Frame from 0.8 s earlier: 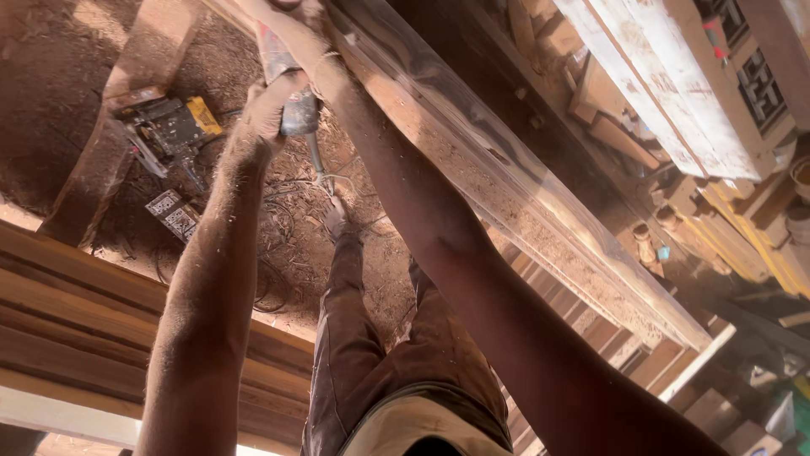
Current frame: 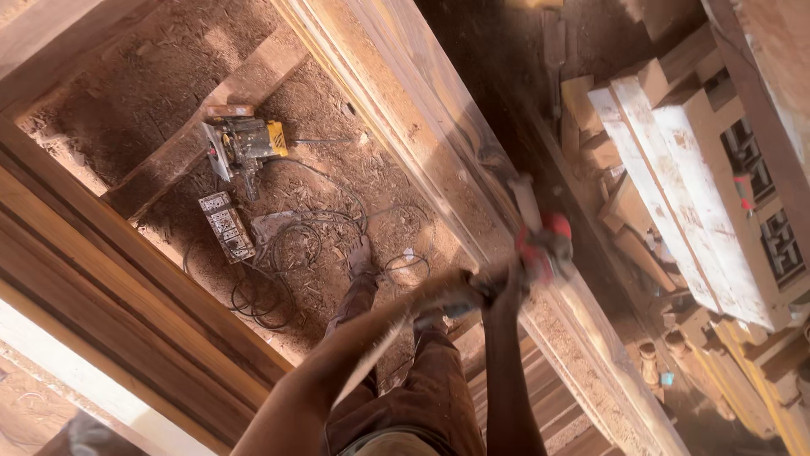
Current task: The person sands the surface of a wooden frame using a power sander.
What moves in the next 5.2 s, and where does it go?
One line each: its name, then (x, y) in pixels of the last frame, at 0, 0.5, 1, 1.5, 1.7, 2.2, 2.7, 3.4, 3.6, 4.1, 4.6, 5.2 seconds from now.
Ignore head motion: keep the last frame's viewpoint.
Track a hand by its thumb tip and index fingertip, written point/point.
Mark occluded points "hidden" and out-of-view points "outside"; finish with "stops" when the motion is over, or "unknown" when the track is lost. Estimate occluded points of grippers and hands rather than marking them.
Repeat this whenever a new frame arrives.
red angle grinder sander: (513, 269) (395, 94) (528, 297) (419, 135) (373, 124) (454, 302) (508, 299) (520, 262) (496, 221) (429, 162) (449, 165) (437, 167)
left hand: (489, 312)/(476, 299) (397, 150)/(400, 146) (503, 342)/(491, 320) (413, 191)/(410, 182) (385, 181)/(381, 173) (436, 371)/(429, 353) (448, 386)/(452, 349) (489, 321)/(477, 292) (475, 288)/(471, 271) (427, 217)/(420, 203) (447, 230)/(417, 208) (442, 236)/(440, 229)
right hand: (513, 257)/(502, 261) (381, 93)/(393, 83) (525, 293)/(521, 292) (404, 128)/(410, 115) (349, 121)/(359, 105) (441, 314)/(446, 307) (505, 303)/(505, 295) (520, 261)/(519, 256) (481, 220)/(488, 218) (419, 154)/(426, 142) (436, 166)/(446, 155) (424, 171)/(430, 154)

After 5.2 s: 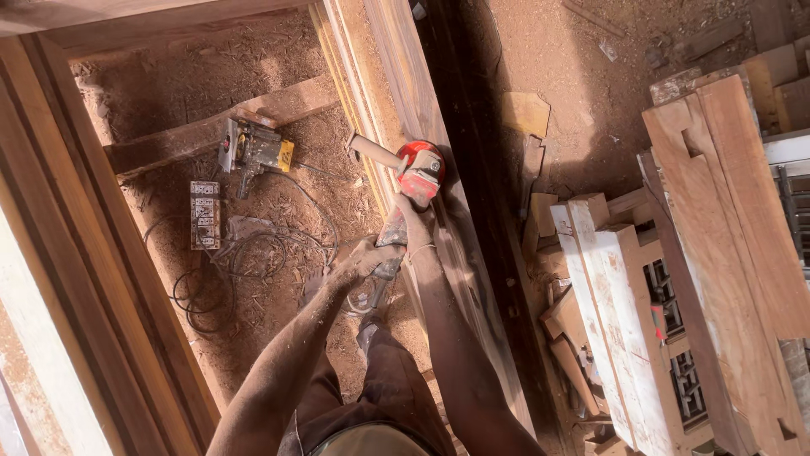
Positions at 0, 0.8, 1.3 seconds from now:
red angle grinder sander: (410, 200) (370, 307) (290, 281)
left hand: (396, 257)/(396, 256) (369, 344)/(388, 352) (312, 307)/(305, 313)
right hand: (398, 196)/(407, 190) (375, 302)/(357, 319) (425, 216)/(441, 209)

